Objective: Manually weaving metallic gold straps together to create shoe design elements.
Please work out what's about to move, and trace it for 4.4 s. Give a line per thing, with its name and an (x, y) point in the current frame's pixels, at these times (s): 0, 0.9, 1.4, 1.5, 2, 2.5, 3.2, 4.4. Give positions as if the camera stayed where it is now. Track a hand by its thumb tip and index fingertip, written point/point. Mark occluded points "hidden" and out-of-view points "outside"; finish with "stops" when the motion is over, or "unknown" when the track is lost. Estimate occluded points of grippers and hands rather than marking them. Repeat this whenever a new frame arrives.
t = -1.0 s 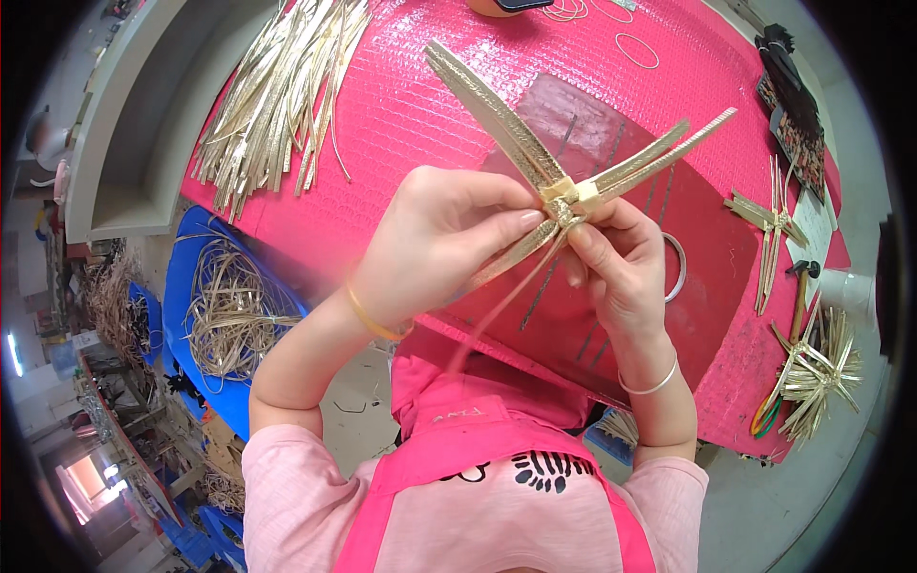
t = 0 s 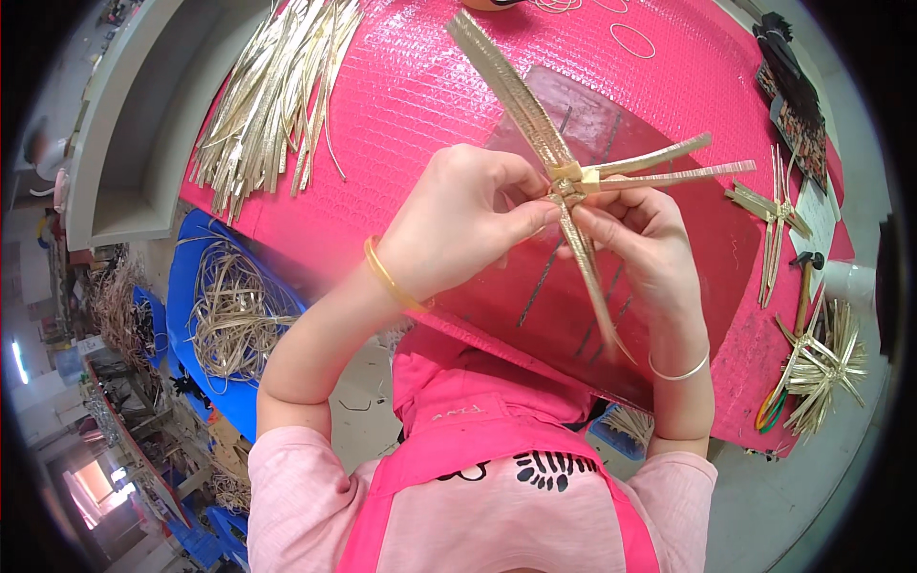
woven gold strap piece: (566, 189) (571, 192) (560, 179) (559, 182) (582, 164) (577, 190) (562, 192) (592, 176)
left hand: (546, 218)/(536, 214) (529, 201)/(535, 189) (541, 214)/(552, 197) (535, 207)/(536, 192) (571, 193)/(564, 184) (548, 212)/(549, 199) (524, 216)/(529, 205) (567, 178)/(564, 176)
right hand: (582, 211)/(574, 192) (582, 225)/(567, 210) (574, 208)/(577, 198) (560, 212)/(571, 208) (591, 195)/(588, 175) (576, 216)/(574, 202) (566, 213)/(562, 212) (575, 199)/(575, 190)

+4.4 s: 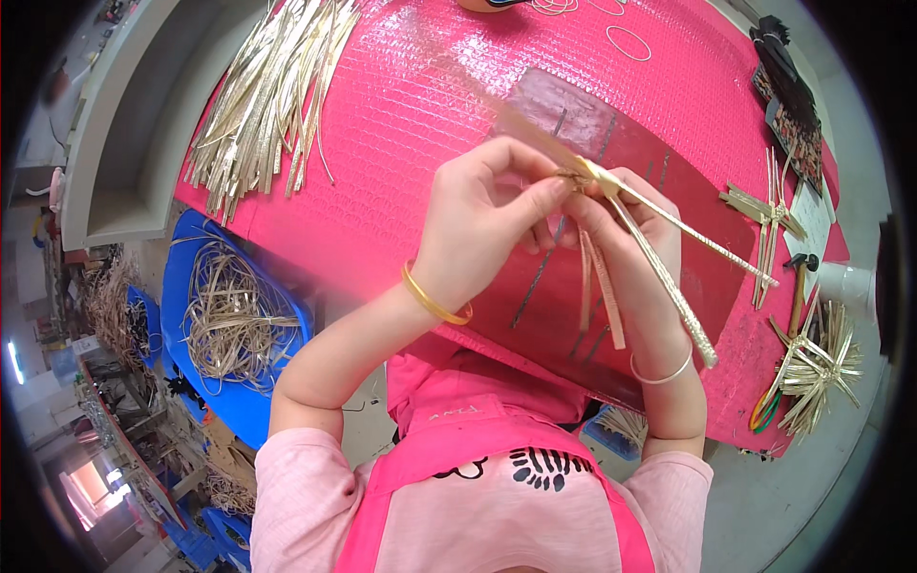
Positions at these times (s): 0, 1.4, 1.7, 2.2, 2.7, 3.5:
woven gold strap piece: (587, 179) (559, 190) (575, 208) (601, 263) (552, 201) (564, 204)
roll of cream tape: hidden hidden (664, 247) (677, 262) (693, 279) (638, 273)
left hand: (562, 181)/(559, 179) (547, 225)/(551, 232) (556, 242)/(560, 247) (581, 289)/(587, 289) (541, 240)/(551, 241) (537, 229)/(553, 215)
right hand: (570, 202)/(570, 193) (599, 224)/(602, 238) (661, 243)/(659, 233) (633, 254)/(649, 225) (629, 244)/(625, 244) (563, 243)/(568, 240)

